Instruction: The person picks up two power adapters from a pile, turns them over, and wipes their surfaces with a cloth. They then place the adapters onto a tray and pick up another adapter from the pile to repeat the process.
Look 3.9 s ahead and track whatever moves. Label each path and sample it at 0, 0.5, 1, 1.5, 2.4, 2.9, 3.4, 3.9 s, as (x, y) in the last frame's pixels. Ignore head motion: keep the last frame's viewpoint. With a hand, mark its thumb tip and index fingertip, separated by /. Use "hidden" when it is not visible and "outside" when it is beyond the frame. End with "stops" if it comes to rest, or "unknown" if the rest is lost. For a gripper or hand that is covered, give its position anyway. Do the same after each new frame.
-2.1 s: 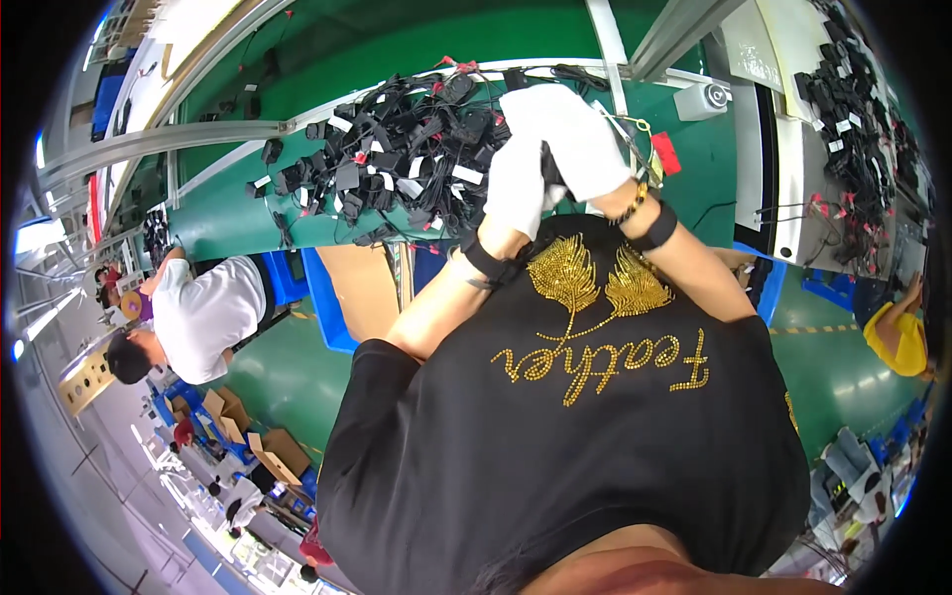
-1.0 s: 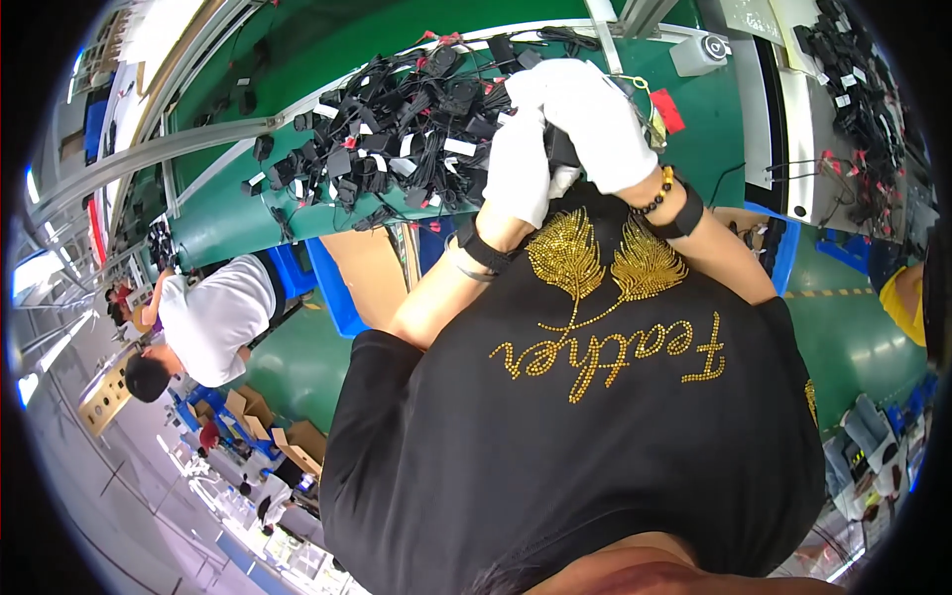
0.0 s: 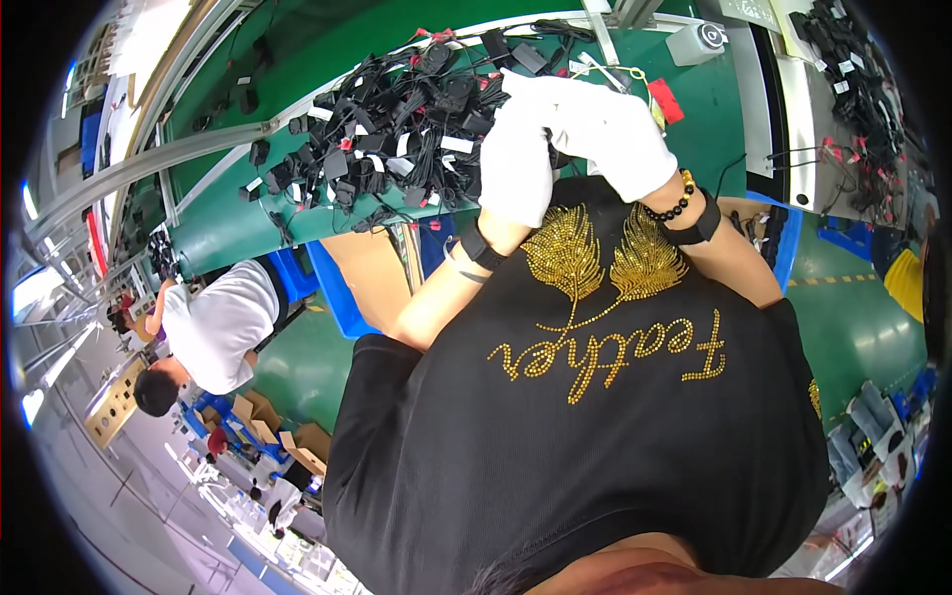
black power adapter: (558, 149) (559, 128) (562, 131) (566, 135) (563, 109) (538, 110) (310, 180) (413, 134)
black power adapter: (530, 57) (530, 57) (530, 57) (530, 57) (530, 57) (530, 57) (530, 57) (483, 44)
white wiping cloth: (544, 103) (585, 47) (546, 103) (604, 61) (577, 62) (591, 29) (628, 66) (650, 91)
left hand: (551, 128)/(554, 106) (526, 99)/(562, 102) (555, 135)/(547, 108) (525, 97)/(580, 103) (506, 75)/(570, 69) (491, 90)/(519, 62) (260, 196)/(284, 139) (421, 132)/(418, 118)
right hand: (559, 133)/(533, 92) (617, 86)/(579, 49) (564, 142)/(542, 92) (625, 114)/(614, 75) (595, 104)/(590, 63) (613, 68)/(599, 35) (572, 72)/(576, 38) (502, 62)/(507, 30)

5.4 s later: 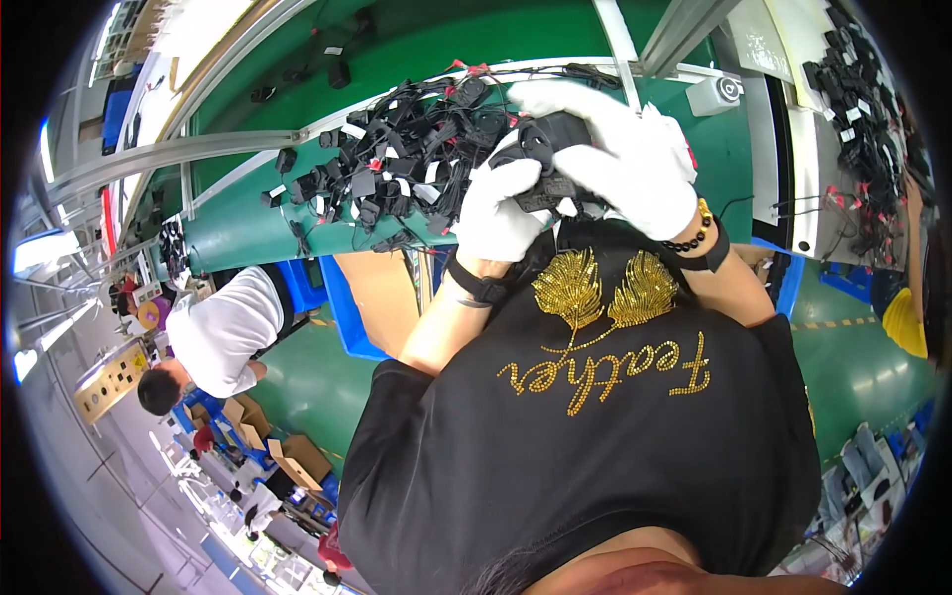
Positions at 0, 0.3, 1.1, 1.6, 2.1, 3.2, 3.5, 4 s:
black power adapter: (515, 161) (506, 147) (702, 6) (854, 50) hidden (786, 124) (788, 135) (794, 152)
black power adapter: (558, 149) (553, 135) (818, 53) hidden hidden (874, 206) (879, 210) (906, 256)
left hand: (524, 165)/(549, 122) (519, 150)/(538, 106) (542, 115)/(555, 66) (632, 193)/(674, 208) (664, 205)/(674, 163) (793, 186)/(791, 97) (785, 189)/(803, 97) (792, 122)/(799, 111)
right hand: (569, 138)/(546, 96) (611, 92)/(585, 59) (831, 83)/outside unknown

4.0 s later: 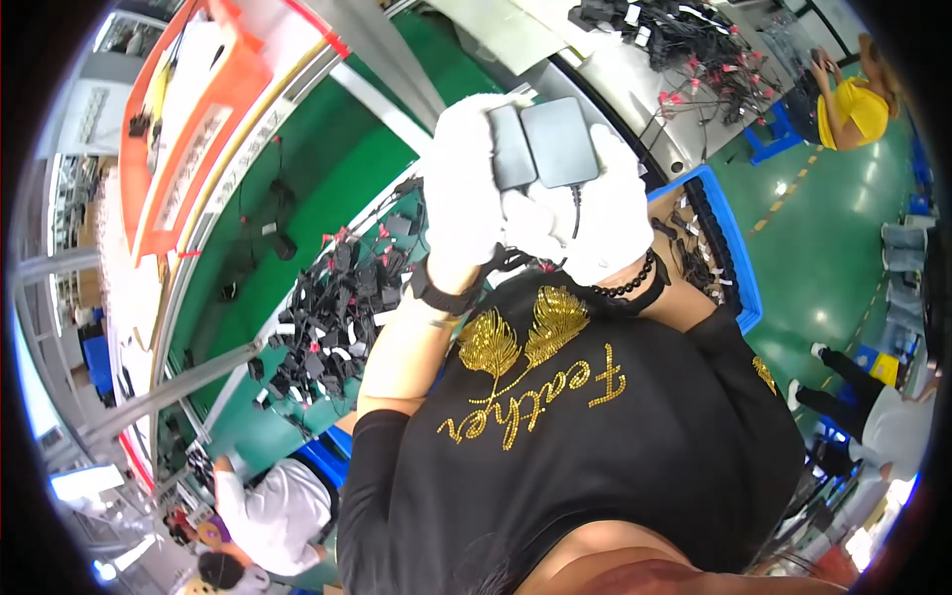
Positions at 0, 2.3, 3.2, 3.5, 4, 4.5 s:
black power adapter: (559, 141) hidden outside hidden hidden hidden
black power adapter: hidden hidden (399, 228) (399, 225) (388, 223) (380, 234)
white wiping cloth: (496, 194) (496, 194) (496, 194) (496, 194) (494, 189) (425, 179)
left hand: (490, 127)/(501, 104) (511, 171)/(536, 174) (434, 268)/(425, 263) (412, 233)/(391, 225) (411, 223)/(380, 215) (415, 229)/(370, 213)

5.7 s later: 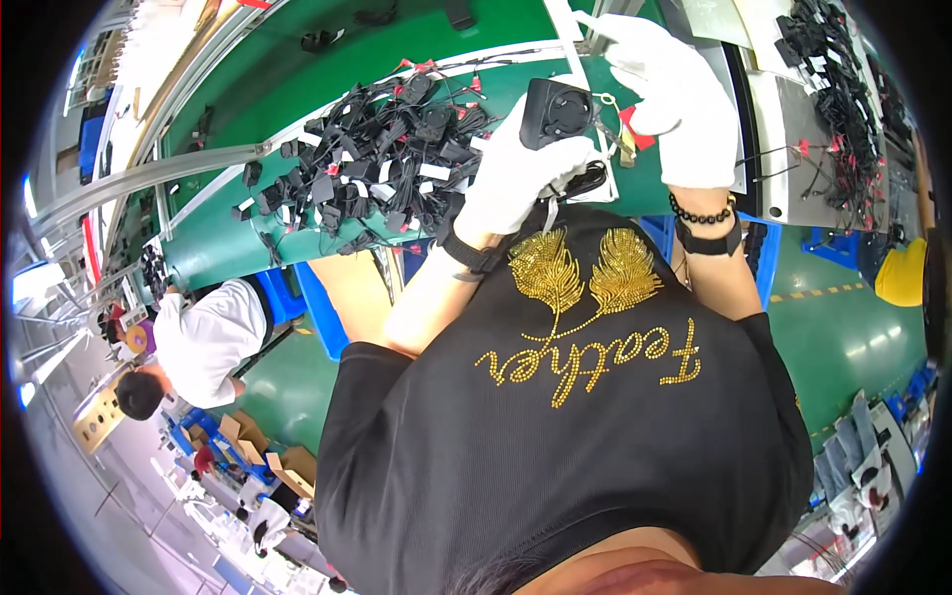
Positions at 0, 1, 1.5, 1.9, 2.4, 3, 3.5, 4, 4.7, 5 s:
black power adapter: (556, 115) (548, 152) (563, 132) (542, 151) (539, 130) (540, 124) (541, 120) (526, 140) (511, 158) (521, 155)
white wiping cloth: (632, 48) (537, 86) (542, 66) (553, 99) (568, 85) (504, 139) (639, 69) (591, 78) (494, 102) (543, 110)
left hand: (580, 149)/(576, 112) (516, 102)/(558, 111) (521, 96)/(578, 114) (508, 99)/(560, 101) (533, 115)/(551, 91) (558, 138)/(535, 85) (493, 87)/(551, 100) (473, 88)/(544, 121) (476, 105)/(530, 114) (488, 110)/(532, 112)
right hand: (671, 80)/(644, 37) (542, 108)/(525, 87) (569, 94)/(554, 66) (566, 144)/(555, 102) (562, 140)/(557, 89) (545, 165)/(526, 128) (661, 97)/(644, 63) (614, 112)/(594, 87) (538, 164)/(521, 116) (548, 152)/(550, 113)

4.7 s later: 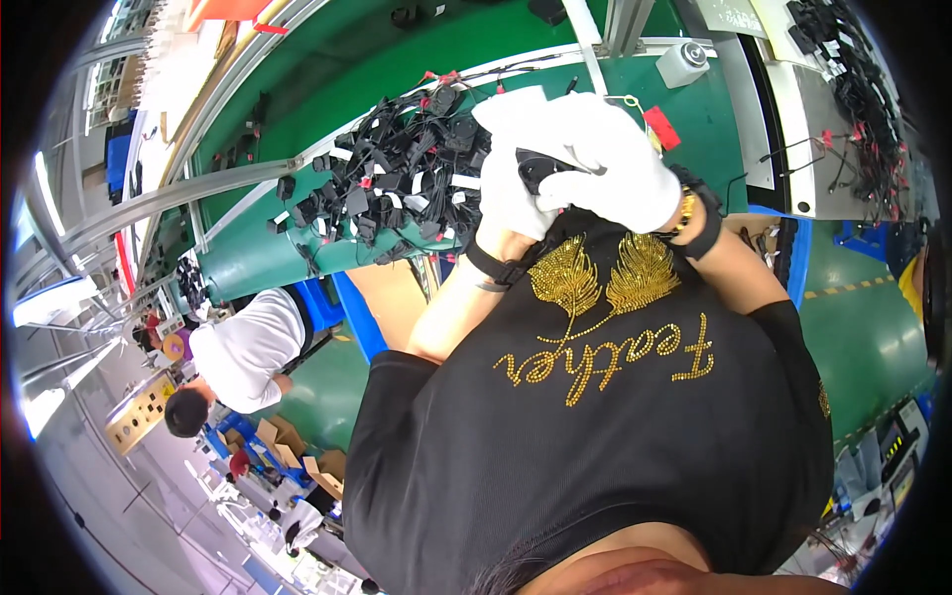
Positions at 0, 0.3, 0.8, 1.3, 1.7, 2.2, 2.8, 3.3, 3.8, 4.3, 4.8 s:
black power adapter: (538, 168) (549, 166) (538, 166) (506, 138) (467, 126) (434, 125) (443, 147) (475, 142) (474, 147) (480, 134) (478, 145)
black power adapter: hidden hidden hidden hidden hidden hidden (505, 35) (581, 44) (547, 100) (548, 119) (540, 129)
white wiping cloth: (518, 115) (567, 120) (541, 115) (603, 121) (607, 140) (607, 140) (607, 140) (607, 140) hidden hidden hidden
left hand: (501, 117)/(555, 123) (513, 121)/(556, 122) (485, 115)/(548, 109) (455, 110)/(523, 115) (408, 116)/(468, 91) (371, 132)/(417, 87) (376, 145)/(435, 94) (403, 133)/(468, 91) (414, 135)/(465, 90) (511, 140)/(468, 90) (498, 147)/(492, 98)
right hand: (565, 173)/(545, 126) (574, 161)/(574, 122) (565, 142)/(549, 104) (603, 126)/(598, 108) (548, 37)/(547, 2) outside (516, 20)/outside (567, 44)/outside (562, 117)/(533, 53) (559, 178)/(547, 76) (563, 186)/(552, 81)

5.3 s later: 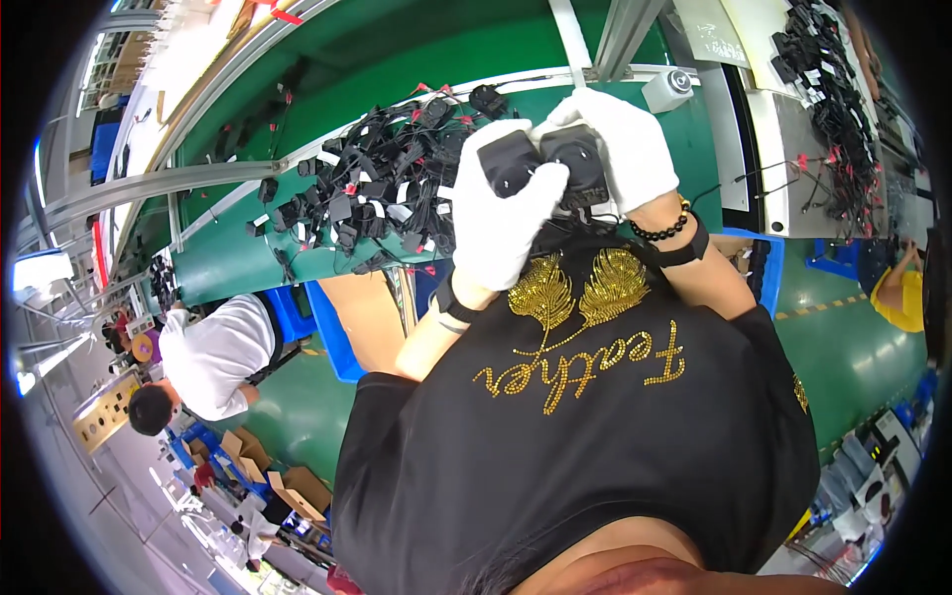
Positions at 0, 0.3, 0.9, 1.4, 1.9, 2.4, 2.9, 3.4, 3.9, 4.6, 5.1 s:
black power adapter: (510, 162) (501, 160) (502, 165) (502, 169) (510, 166) (501, 162) (510, 171) (542, 197) (542, 172) (541, 193) (450, 177)
black power adapter: (574, 164) (559, 173) (561, 182) (558, 177) (565, 175) (563, 174) (567, 175) (579, 142) (568, 123) (579, 135) (479, 137)
left hand: (559, 177)/(518, 130) (536, 166)/(526, 128) (532, 171)/(542, 129) (523, 164)/(543, 133) (532, 163)/(546, 128) (543, 173)/(520, 133) (551, 184)/(518, 139) (580, 188)/(550, 154) (559, 168)/(538, 127) (574, 183)/(539, 153) (497, 162)/(451, 138)
right hand: (575, 131)/(557, 123) (580, 155)/(548, 122) (570, 141)/(545, 129) (560, 176)/(533, 136) (567, 144)/(542, 127) (576, 140)/(550, 137) (586, 157)/(566, 129) (562, 181)/(562, 106) (560, 141)/(556, 94) (566, 157)/(565, 73) (594, 104)/(582, 62)

